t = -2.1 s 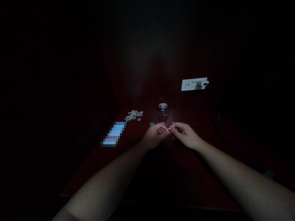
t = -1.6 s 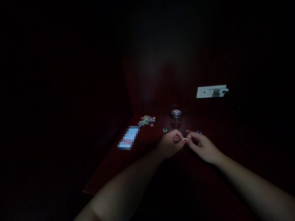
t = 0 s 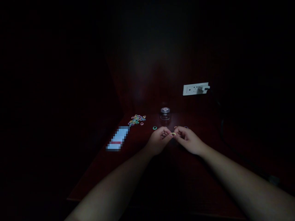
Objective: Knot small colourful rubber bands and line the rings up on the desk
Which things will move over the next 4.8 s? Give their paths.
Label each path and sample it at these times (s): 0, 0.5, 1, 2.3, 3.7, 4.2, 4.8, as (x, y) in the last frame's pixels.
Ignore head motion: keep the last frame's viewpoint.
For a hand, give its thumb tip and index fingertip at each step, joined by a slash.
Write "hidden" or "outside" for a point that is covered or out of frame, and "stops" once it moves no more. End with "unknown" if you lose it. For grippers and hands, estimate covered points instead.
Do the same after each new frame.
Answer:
right hand: (173, 136)/(176, 138) (174, 133)/(177, 136) (173, 134)/(176, 137) (174, 136)/(175, 137) (174, 135)/(175, 136) (175, 134)/(175, 134) (174, 139)/(172, 133)

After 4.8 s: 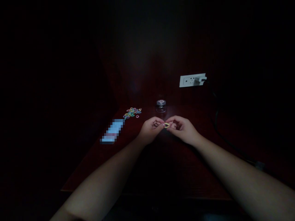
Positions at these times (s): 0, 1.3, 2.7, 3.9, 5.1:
left hand: (166, 125)/(165, 124) (166, 126)/(165, 125) (167, 126)/(166, 126) (166, 127)/(167, 129) (168, 128)/(167, 129)
right hand: (167, 129)/(166, 123) (168, 126)/(169, 127) (168, 128)/(167, 121) (170, 124)/(170, 126) (168, 126)/(168, 127)

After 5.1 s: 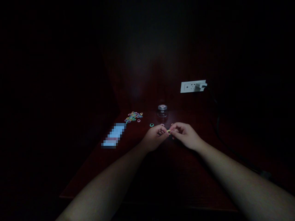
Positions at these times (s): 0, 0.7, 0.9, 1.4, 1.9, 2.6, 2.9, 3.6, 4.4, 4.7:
left hand: (170, 133)/(168, 135) (170, 134)/(168, 134) (169, 133)/(167, 132) (170, 133)/(168, 130) (168, 131)/(166, 129) (167, 130)/(166, 127) (167, 130)/(167, 128) (167, 131)/(167, 129) (169, 132)/(167, 131) (169, 132)/(167, 132)

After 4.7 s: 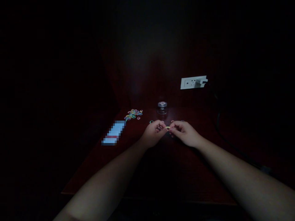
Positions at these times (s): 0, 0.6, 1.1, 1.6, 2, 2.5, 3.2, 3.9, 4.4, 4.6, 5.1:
right hand: (168, 129)/(170, 133) (168, 130)/(170, 133) (170, 127)/(172, 131) (169, 129)/(172, 133) (170, 128)/(173, 131) (170, 127)/(171, 130) (169, 127)/(171, 130) (169, 131)/(169, 127) (169, 130)/(167, 128) stops

